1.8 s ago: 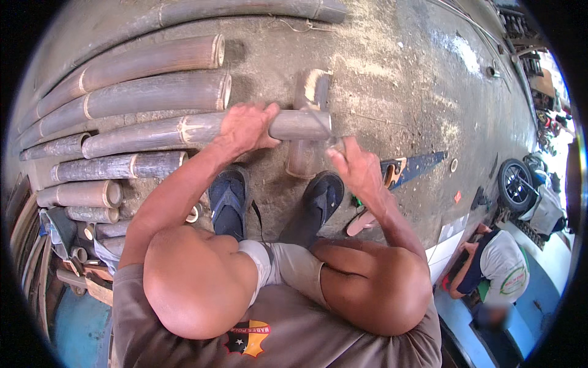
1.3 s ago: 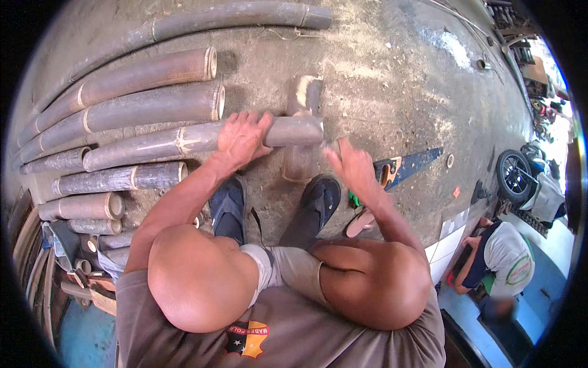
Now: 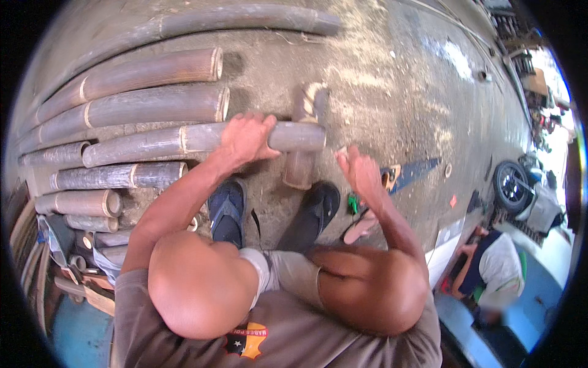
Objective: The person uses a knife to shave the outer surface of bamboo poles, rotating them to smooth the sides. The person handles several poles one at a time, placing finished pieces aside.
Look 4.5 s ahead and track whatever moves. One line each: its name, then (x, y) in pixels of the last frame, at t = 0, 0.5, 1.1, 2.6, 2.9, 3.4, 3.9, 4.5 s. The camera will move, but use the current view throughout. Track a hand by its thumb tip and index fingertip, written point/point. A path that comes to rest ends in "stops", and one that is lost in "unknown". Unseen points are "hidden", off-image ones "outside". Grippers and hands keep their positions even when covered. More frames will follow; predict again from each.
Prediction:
long knife: (333, 136) (296, 142) (321, 144) (307, 137) (316, 143) (298, 146) (330, 136) (319, 147)
left hand: (275, 151)/(267, 124) (271, 153)/(269, 122) (269, 150)/(272, 116) (262, 149)/(258, 115) (269, 150)/(260, 117) (277, 154)/(267, 127) stops
right hand: (333, 155)/(348, 155) (322, 164)/(337, 156) (329, 154)/(342, 155) (311, 159)/(323, 155) (321, 166)/(332, 159) (325, 167)/(338, 150) (330, 162)/(344, 158) (324, 162)/(340, 156)

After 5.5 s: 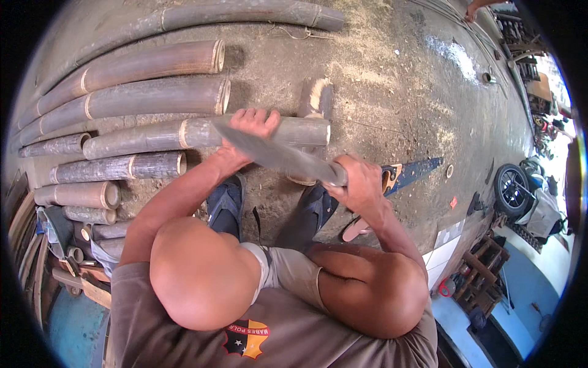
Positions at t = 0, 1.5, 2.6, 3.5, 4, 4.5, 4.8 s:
grey bamboo pole: (202, 132) (206, 129) (207, 130) (210, 128) stops
long knife: (285, 158) (294, 137) (329, 122) (335, 135) (336, 119) (325, 115) (347, 124)
right hand: (319, 175)/(335, 160) (321, 164)/(338, 148) (338, 152)/(352, 147) (336, 159)/(350, 150) (347, 153)/(360, 149) (336, 151)/(351, 148) (352, 143)/(363, 145)

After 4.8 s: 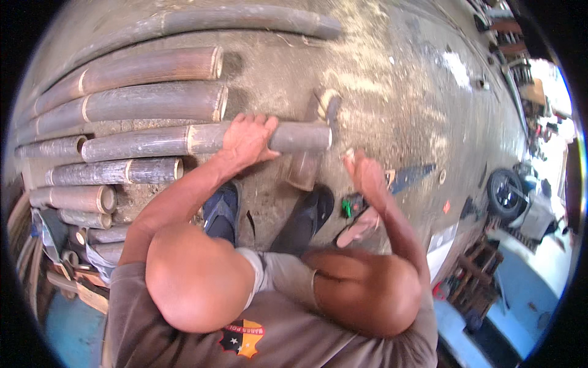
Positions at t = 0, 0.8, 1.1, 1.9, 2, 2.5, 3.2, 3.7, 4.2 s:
grey bamboo pole: (207, 138) (202, 140) (205, 138) (179, 139) (174, 143) (124, 21) (170, 137) (190, 142) (202, 138)
long knife: (338, 133) (308, 115) (333, 128) (383, 137) (371, 135) (367, 139) (366, 134) (356, 133) (343, 138)
left hand: (274, 154)/(269, 125) (268, 154)/(268, 123) (273, 152)/(272, 121) (200, 150)/(197, 120) (188, 154)/(186, 125) (161, 61)/(122, 10) (141, 131)/(151, 127) (253, 164)/(250, 130) (277, 152)/(288, 121)
right hand: (343, 153)/(354, 153) (324, 165)/(338, 156) (340, 161)/(354, 160) (356, 153)/(361, 151) (354, 154)/(352, 154) (352, 159)/(348, 163) (351, 161)/(353, 159) (341, 162)/(344, 161) (341, 174)/(351, 166)

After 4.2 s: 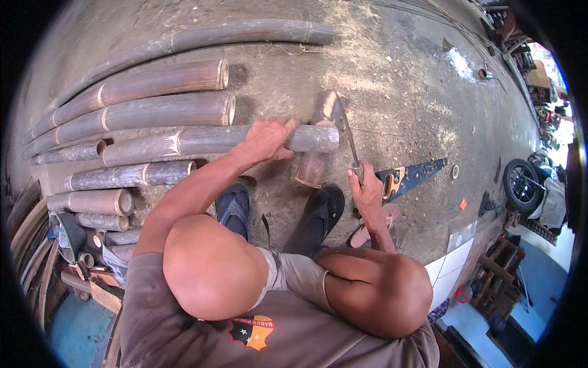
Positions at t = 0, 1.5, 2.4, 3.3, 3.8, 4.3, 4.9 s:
long knife: (350, 136) (303, 123) (332, 124) (338, 129) (340, 136) (308, 157) (309, 128)
left hand: (288, 152)/(296, 122) (289, 158)/(286, 133) (294, 154)/(289, 132) (302, 160)/(295, 132) (301, 157)/(293, 132) (296, 154)/(293, 129) (294, 159)/(293, 131)
right hand: (350, 171)/(360, 163) (331, 163)/(343, 148) (346, 157)/(359, 157) (349, 166)/(361, 157) (349, 164)/(362, 158) (342, 166)/(354, 152) (337, 162)/(351, 157)

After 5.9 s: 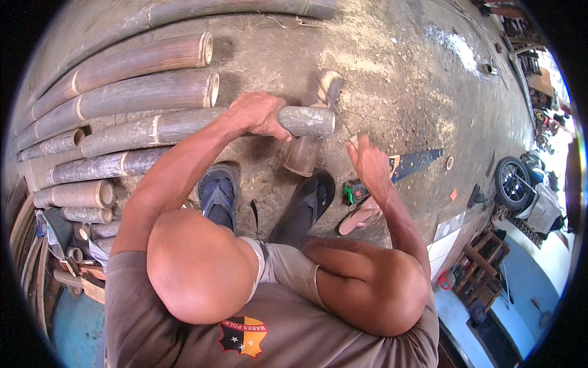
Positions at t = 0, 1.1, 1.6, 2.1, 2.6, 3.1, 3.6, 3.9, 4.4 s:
long knife: (345, 124) (345, 124) (371, 142) (296, 121) (347, 124) (329, 129) (332, 113) (318, 117) (338, 120)
left hand: (284, 140)/(274, 116) (286, 145)/(277, 119) (283, 140)/(275, 111) (282, 138)/(274, 110) (285, 141)/(277, 113) (285, 139)/(276, 110) (283, 141)/(280, 109) (291, 143)/(286, 111) (291, 142)/(286, 114)
right hand: (343, 153)/(356, 145) (349, 152)/(360, 151) (349, 139)/(355, 137) (333, 158)/(347, 140) (345, 152)/(357, 145) (335, 155)/(349, 147) (342, 151)/(357, 148) stops

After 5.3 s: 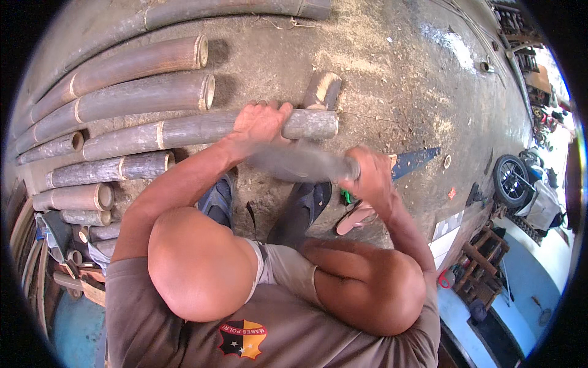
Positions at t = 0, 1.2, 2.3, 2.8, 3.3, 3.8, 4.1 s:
long knife: (301, 164) (345, 127) (355, 128) (334, 109) (349, 119) (301, 118) (313, 108)
right hand: (337, 157)/(350, 149) (345, 156)/(358, 147) (350, 143)/(363, 141) (348, 149)/(362, 146) (348, 150)/(362, 147) (336, 157)/(353, 148) (334, 154)/(352, 149)

